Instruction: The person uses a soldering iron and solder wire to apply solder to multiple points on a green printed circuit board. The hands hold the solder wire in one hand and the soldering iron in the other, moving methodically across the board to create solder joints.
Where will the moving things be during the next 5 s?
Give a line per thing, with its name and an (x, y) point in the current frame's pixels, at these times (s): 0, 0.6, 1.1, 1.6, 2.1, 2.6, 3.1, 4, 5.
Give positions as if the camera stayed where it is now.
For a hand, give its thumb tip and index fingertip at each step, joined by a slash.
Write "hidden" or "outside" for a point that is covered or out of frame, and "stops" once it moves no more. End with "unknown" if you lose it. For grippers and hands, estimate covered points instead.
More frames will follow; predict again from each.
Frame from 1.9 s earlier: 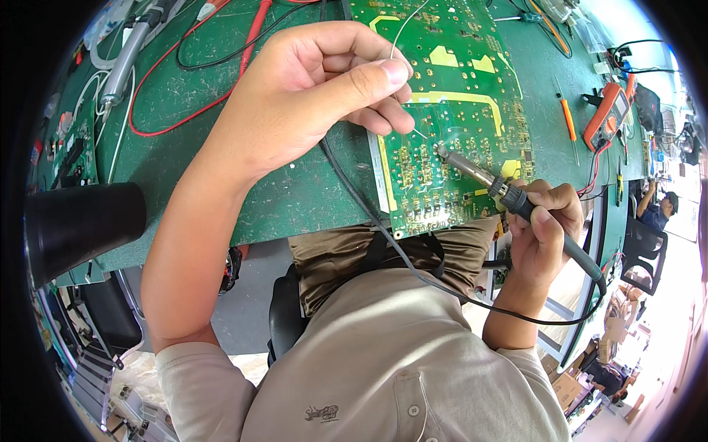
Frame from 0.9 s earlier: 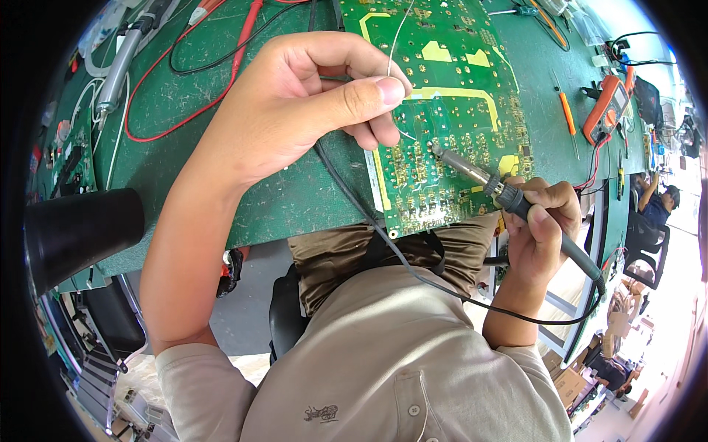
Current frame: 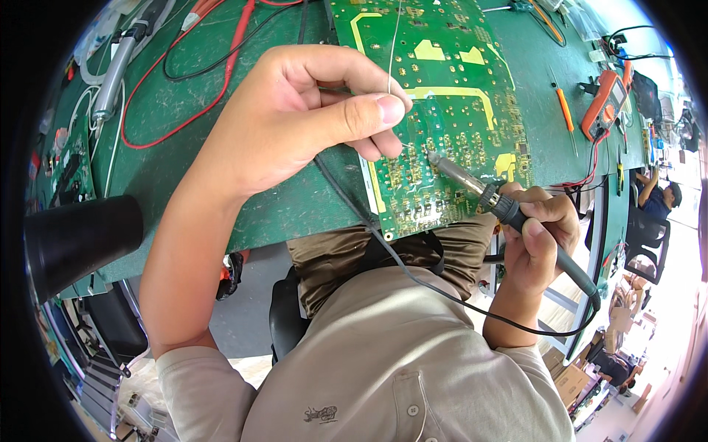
soldering iron with dark handle: (507, 209) (507, 205) (507, 202) (508, 206) (505, 221) (504, 213) (502, 214) (502, 216) (503, 224)
thin silver solder wire: (389, 82) (386, 84) (384, 81) (380, 79) (388, 84) (385, 91) (388, 92) (381, 77) (373, 89)
left hand: (390, 111)/(396, 111) (389, 107)/(399, 107) (386, 105)/(398, 100) (387, 101)/(397, 99) (390, 106)/(399, 104) (392, 116)/(402, 112) (395, 117)/(404, 113) (385, 99)/(393, 88) (376, 93)/(381, 100)
right hand: (532, 224)/(527, 210) (534, 217)/(526, 202) (532, 217)/(526, 204) (534, 225)/(529, 212) (526, 240)/(526, 225) (527, 229)/(523, 218) (527, 230)/(523, 218) (528, 228)/(525, 217) (530, 241)/(524, 226)

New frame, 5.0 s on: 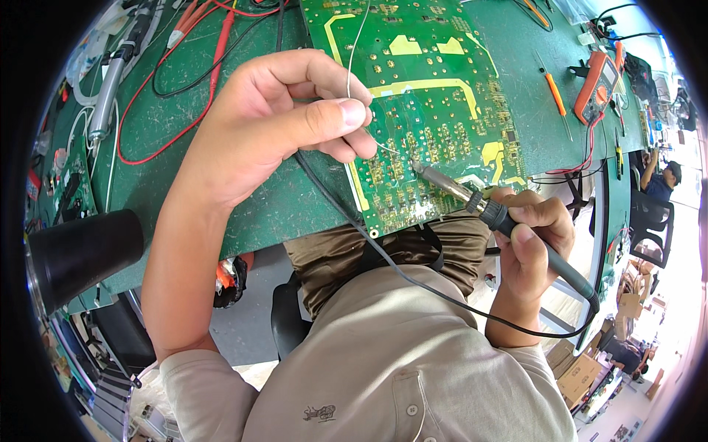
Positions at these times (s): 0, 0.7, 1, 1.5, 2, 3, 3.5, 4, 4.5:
thin silver solder wire: (348, 88) (364, 84) (368, 100) (372, 101) (369, 97) (379, 116) (380, 118) (358, 99) (378, 125)
left hand: (351, 92)/(358, 99) (366, 109)/(373, 106) (371, 121)/(370, 125) (376, 122)/(383, 119) (364, 115)/(366, 121) (377, 138)/(386, 131) (377, 131)/(384, 126) (373, 134)/(374, 128) (380, 148)/(379, 142)
right hand: (524, 231)/(518, 217) (523, 226)/(518, 213) (524, 224)/(520, 213) (525, 226)/(520, 214) (524, 232)/(518, 215) (521, 237)/(517, 222) (524, 235)/(519, 220) (522, 244)/(518, 228) (519, 245)/(517, 231)

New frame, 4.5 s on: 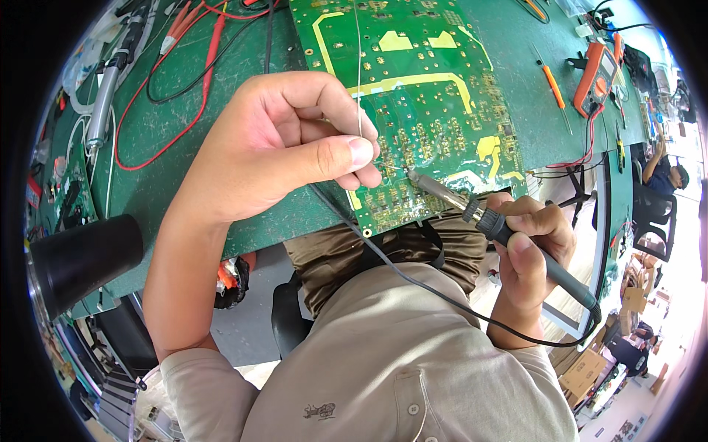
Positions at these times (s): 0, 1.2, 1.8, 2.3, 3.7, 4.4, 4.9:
soldering iron with dark handle: (492, 224) (492, 220) (497, 206) (500, 206) (501, 200) (506, 209) (503, 211)
thin silver solder wire: (360, 124) (348, 116) (353, 116) (360, 116) (317, 77) (308, 67) (309, 71)
left hand: (363, 146)/(362, 141) (355, 136)/(344, 131) (359, 134)/(351, 128) (363, 145)/(362, 133) (303, 85)/(318, 73) stops
right hand: (516, 240)/(514, 226) (520, 235)/(517, 220) (525, 221)/(521, 205) (527, 223)/(522, 205) (531, 218)/(523, 201) (531, 226)/(525, 210) (536, 228)/(529, 213)

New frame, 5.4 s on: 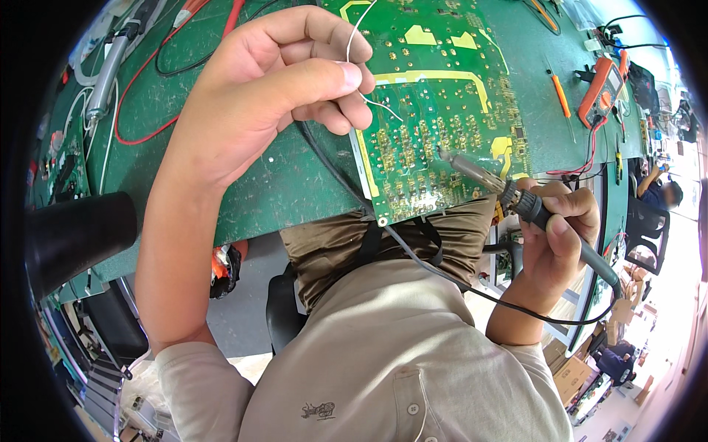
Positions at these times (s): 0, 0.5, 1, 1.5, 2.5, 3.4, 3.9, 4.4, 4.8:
soldering iron with dark handle: (529, 206) (498, 201) (539, 188) (558, 165) outside outside outside (610, 41) (630, 170)
thin silver solder wire: (348, 53) (350, 56) (397, 7) (328, 6) (266, 4) (286, 19) (296, 17) (312, 35) (309, 22)
left hand: (335, 53)/(351, 53) (349, 63)/(361, 66) (338, 59)/(347, 60) (302, 50)/(313, 46) (267, 53)/(273, 48) (272, 66)/(281, 55) (273, 61)/(282, 53) (281, 47)/(289, 43) (284, 37)/(291, 34)
right hand: (548, 220)/(542, 205) (531, 217)/(531, 207) (536, 219)/(537, 206) (590, 156)/(590, 152) outside outside outside (639, 82)/(612, 52) (660, 223)/(650, 191)

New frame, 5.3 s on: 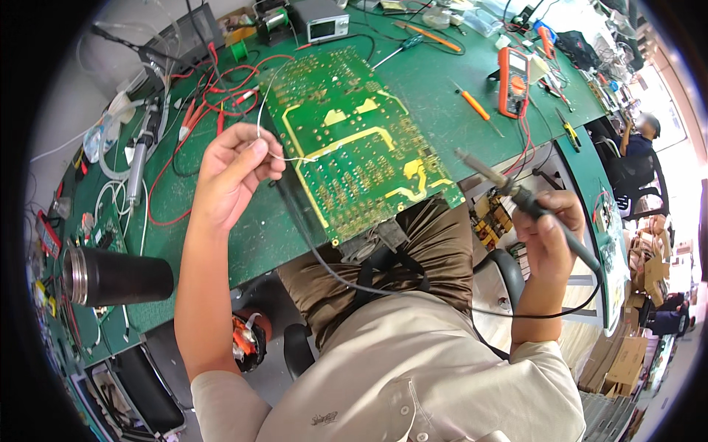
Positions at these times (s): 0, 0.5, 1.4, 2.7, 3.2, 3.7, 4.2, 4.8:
soldering iron with dark handle: (524, 200) (424, 208) (424, 202) (420, 203) (410, 199) (407, 205) (404, 208) (416, 202)
thin silver solder wire: (259, 122) (278, 130) (316, 144) (312, 140) (310, 136) (306, 137) (304, 134) (302, 130)
left hand: (270, 134)/(277, 128) (283, 142)/(291, 133) (320, 160)/(325, 153) (316, 152)/(319, 148) stops
right hand: (510, 225)/(509, 205) (437, 209)/(442, 204) (445, 212)/(448, 208) (442, 210)/(444, 203) (424, 217)/(431, 205) (421, 227)/(425, 212) (419, 224)/(426, 211) (431, 215)/(438, 206)

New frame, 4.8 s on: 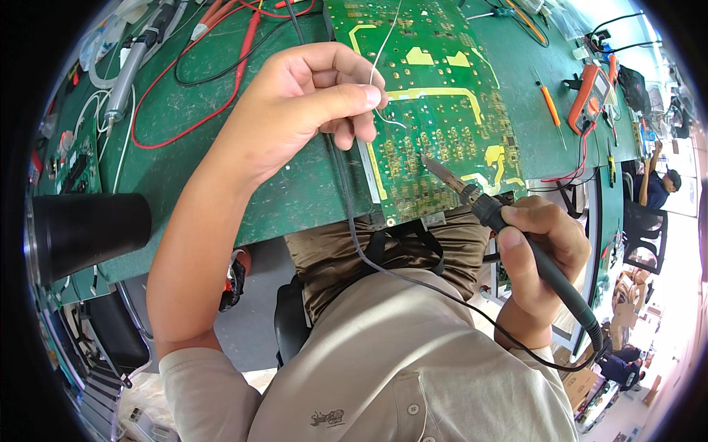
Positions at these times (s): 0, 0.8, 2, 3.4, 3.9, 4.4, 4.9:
soldering iron with dark handle: (489, 210) (479, 163) (471, 161) (456, 174) (491, 150) (493, 143) (495, 142)
thin silver solder wire: (372, 75) (364, 67) (381, 73) (358, 54) (362, 55) (356, 57) (355, 60)
left hand: (365, 84)/(371, 83) (368, 81)/(372, 77) (380, 93)/(384, 89) (357, 70)/(364, 63) (355, 70)/(362, 65) (354, 69)/(363, 62) (354, 64)/(365, 58)
right hand: (504, 231)/(510, 221) (497, 174)/(500, 170) (486, 183)/(493, 176) (478, 194)/(487, 180) (521, 149)/(512, 146) (527, 140)/(517, 143) (532, 137)/(522, 141)

